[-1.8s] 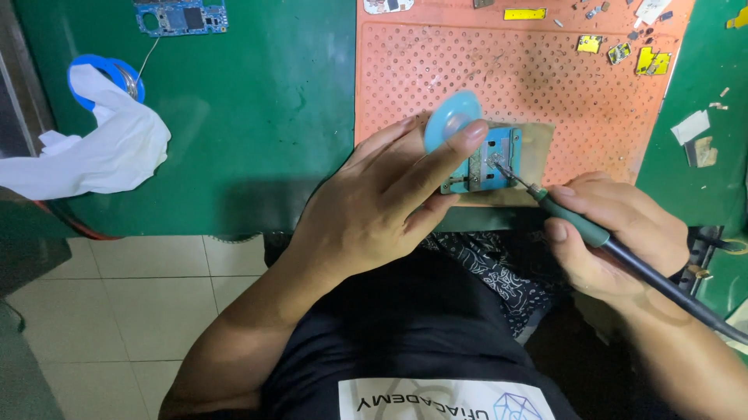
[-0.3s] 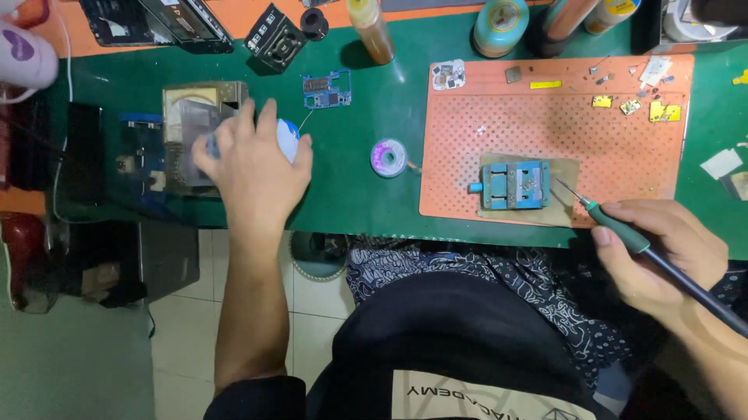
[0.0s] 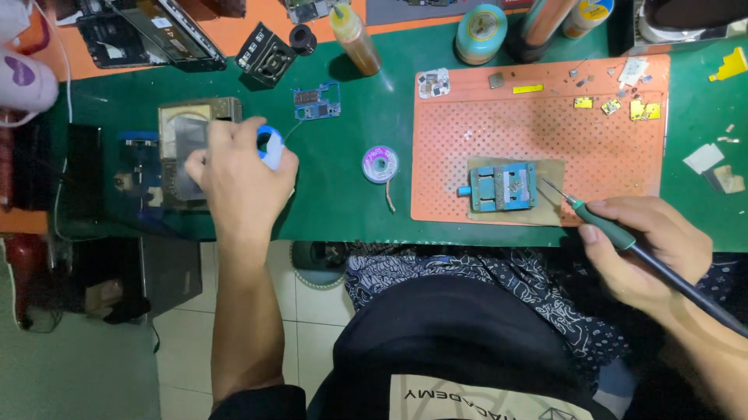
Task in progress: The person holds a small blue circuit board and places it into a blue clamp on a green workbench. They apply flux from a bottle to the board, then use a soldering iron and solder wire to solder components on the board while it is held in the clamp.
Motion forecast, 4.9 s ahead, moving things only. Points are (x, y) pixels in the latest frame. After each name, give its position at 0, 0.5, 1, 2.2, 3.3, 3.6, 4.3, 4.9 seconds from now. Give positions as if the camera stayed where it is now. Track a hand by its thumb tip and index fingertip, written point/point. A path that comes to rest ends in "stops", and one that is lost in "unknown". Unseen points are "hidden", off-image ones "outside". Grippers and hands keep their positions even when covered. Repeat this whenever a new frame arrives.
green-handled soldering iron: (610, 230) (602, 231) (585, 223) (574, 232) (584, 231) (582, 232) (583, 220) (582, 216)
blue solder wire spool: (269, 141) (454, 208) (472, 197) (464, 194) (448, 185) (448, 188) (447, 184) (457, 189)
white tissue: (272, 154) (439, 229) (465, 218) (458, 218) (435, 211) (436, 213) (437, 208) (449, 213)
left hand: (279, 151)/(262, 121) (452, 218)/(447, 187) (483, 217)/(471, 184) (473, 212)/(463, 184) (457, 202)/(458, 166) (456, 205)/(457, 172) (460, 203)/(455, 168) (488, 204)/(465, 168)
right hand: (586, 222)/(594, 204) (578, 232)/(582, 211) (566, 229)/(564, 206) (558, 239)/(560, 216) (564, 234)/(576, 215) (565, 235)/(576, 214) (568, 231)/(570, 210) (562, 218)/(566, 209)

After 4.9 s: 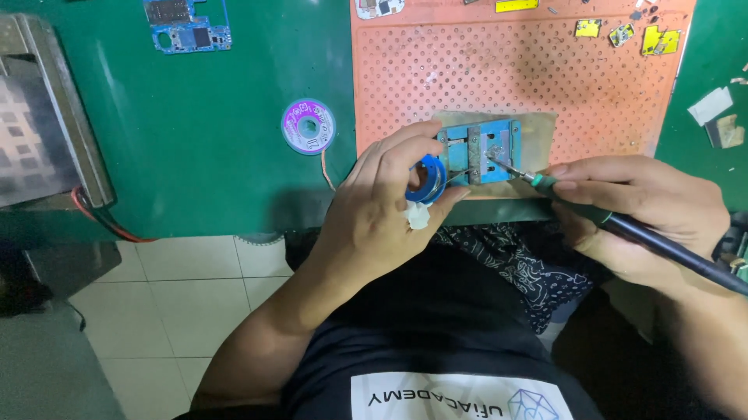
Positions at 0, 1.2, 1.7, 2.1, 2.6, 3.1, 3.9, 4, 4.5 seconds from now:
green-handled soldering iron: (582, 204) (579, 204) (570, 222) (571, 224) (573, 222) (576, 221) (571, 225) stops
blue solder wire spool: (425, 180) (430, 183) (429, 186) (432, 188) (432, 189) (448, 177) stops
white tissue: (416, 216) (422, 219) (422, 220) (422, 222) (422, 223) (438, 209) stops
left hand: (466, 192)/(436, 147) (452, 192)/(441, 152) (470, 199)/(443, 153) (482, 202)/(442, 156) (481, 204)/(445, 157) (470, 189)/(458, 143) stops
right hand: (555, 204)/(563, 195) (559, 213)/(564, 190) (553, 229)/(551, 199) (551, 226)/(551, 202) (551, 228)/(553, 198) (558, 226)/(562, 202) (554, 229)/(555, 206) stops

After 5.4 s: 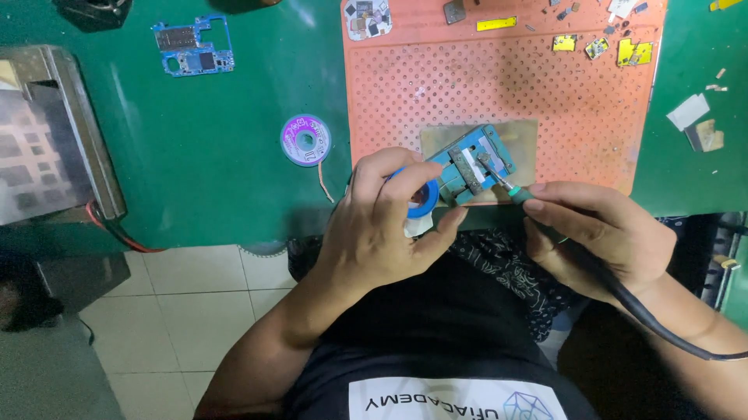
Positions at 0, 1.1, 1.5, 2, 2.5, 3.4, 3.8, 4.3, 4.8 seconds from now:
green-handled soldering iron: (549, 223) (563, 219) (559, 217) (555, 216) (562, 211) (556, 225) (556, 230) (559, 229) (562, 227)
right hand: (534, 229)/(531, 204) (544, 228)/(557, 196) (542, 225)/(554, 196) (541, 223)/(550, 195) (544, 222)/(553, 193) (535, 231)/(545, 202) (536, 232)/(540, 211) (538, 234)/(542, 210) (541, 232)/(547, 206)

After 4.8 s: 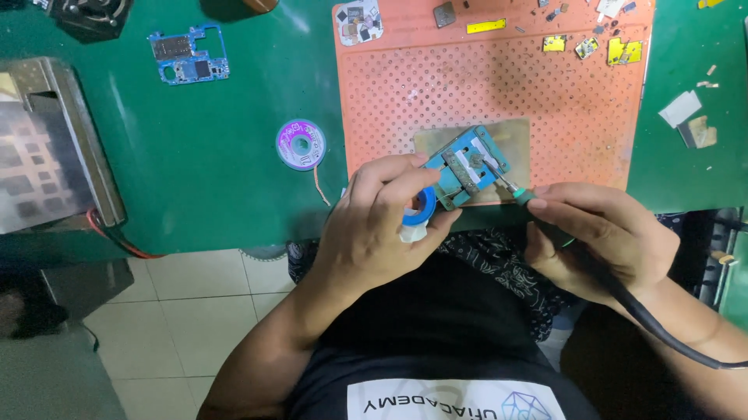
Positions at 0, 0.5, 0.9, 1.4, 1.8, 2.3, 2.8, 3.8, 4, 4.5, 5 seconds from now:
green-handled soldering iron: (554, 226) (547, 227) (546, 226) (554, 207) (555, 208) (556, 206) (559, 204) (565, 217) (579, 218) (560, 244) (554, 248)
blue solder wire spool: (417, 205) (416, 204) (417, 206) (416, 205) (419, 206) (418, 206) (419, 205) (420, 209) (407, 225) (421, 240) (425, 241)
white tissue: (413, 233) (411, 232) (411, 234) (410, 233) (412, 233) (411, 234) (413, 233) (412, 237) (405, 258) (415, 278) (418, 279)
left hand: (456, 206)/(430, 172) (455, 205)/(429, 172) (455, 206)/(430, 172) (457, 207)/(430, 173) (455, 208)/(430, 173) (455, 208)/(430, 173) (456, 208)/(431, 172) (452, 207)/(433, 179) (432, 215)/(435, 202) (454, 234)/(456, 217) (447, 228)/(461, 221)
right hand: (533, 232)/(538, 206) (527, 233)/(531, 208) (531, 234)/(538, 203) (546, 216)/(547, 189) (545, 217)/(547, 189) (546, 211)/(548, 186) (545, 212)/(545, 188) (548, 221)/(555, 200) (561, 225)/(566, 209) (548, 258)/(549, 237) (561, 215)/(549, 226)

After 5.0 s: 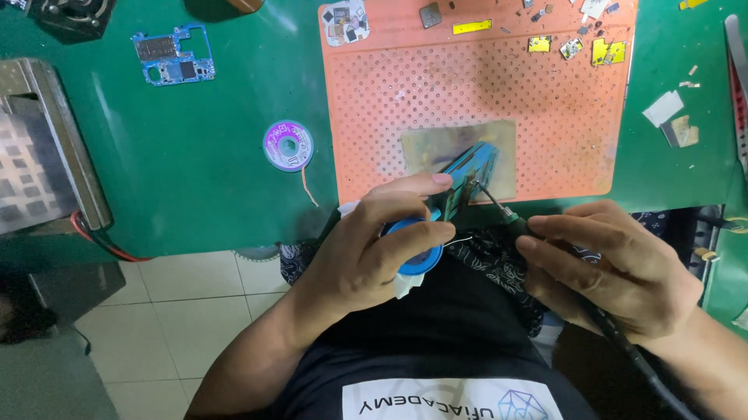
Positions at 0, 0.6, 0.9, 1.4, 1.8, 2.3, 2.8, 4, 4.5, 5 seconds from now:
green-handled soldering iron: (541, 250) (540, 249) (559, 236) (553, 241) (555, 241) (558, 245) (551, 240) (544, 244) (543, 248) (531, 234)
blue solder wire spool: (414, 245) (413, 244) (402, 234) (402, 240) (404, 241) (399, 230) (397, 232) (399, 239) (399, 239) (390, 224)
white tissue: (407, 283) (405, 282) (396, 271) (398, 277) (399, 278) (394, 265) (390, 266) (393, 274) (394, 274) (389, 254)
blue circuit board clamp: (463, 178) (463, 178) (458, 178) (458, 182) (459, 182) (450, 178) (449, 178) (451, 182) (450, 183) (439, 176)
left hand: (435, 231)/(447, 226) (434, 229)/(445, 224) (435, 227)/(430, 213) (431, 230)/(432, 221) (430, 230)/(435, 221) (433, 220)/(424, 206) (433, 224)/(421, 207) (438, 229)/(422, 216) (439, 230)/(423, 216) (428, 219)/(406, 198)
right hand: (547, 218)/(537, 228) (544, 230)/(538, 228) (539, 249)/(547, 221) (535, 250)/(546, 220) (538, 247)/(547, 221) (540, 250)/(549, 222) (529, 249)/(539, 217) (525, 255)/(535, 221) (519, 257)/(535, 226) (509, 233)/(515, 212)

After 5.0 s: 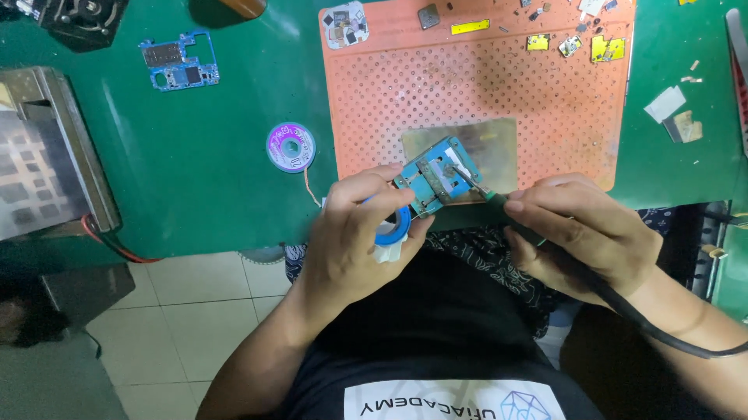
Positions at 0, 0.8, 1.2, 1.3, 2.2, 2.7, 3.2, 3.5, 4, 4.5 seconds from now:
blue solder wire spool: (388, 222) (406, 198) (409, 194) (411, 193) (413, 193) (323, 238) (147, 124) (144, 115) stops
white tissue: (388, 252) (399, 231) (404, 225) (405, 225) (411, 224) (327, 265) (156, 161) (169, 141) (166, 166) (110, 171)
left hand: (427, 217)/(403, 195) (419, 214)/(412, 170) (424, 211)/(416, 167) (424, 210)/(418, 167) (428, 206)/(422, 165) (333, 239)/(317, 209) (175, 143)/(120, 103) (133, 158)/(142, 134) (189, 204)/(148, 139) (107, 178)/(88, 148)
right hand: (507, 230)/(512, 208) (501, 234)/(501, 220) (501, 232)/(502, 219) (503, 230)/(505, 217) (501, 235)/(501, 221) (517, 234)/(518, 201) stops

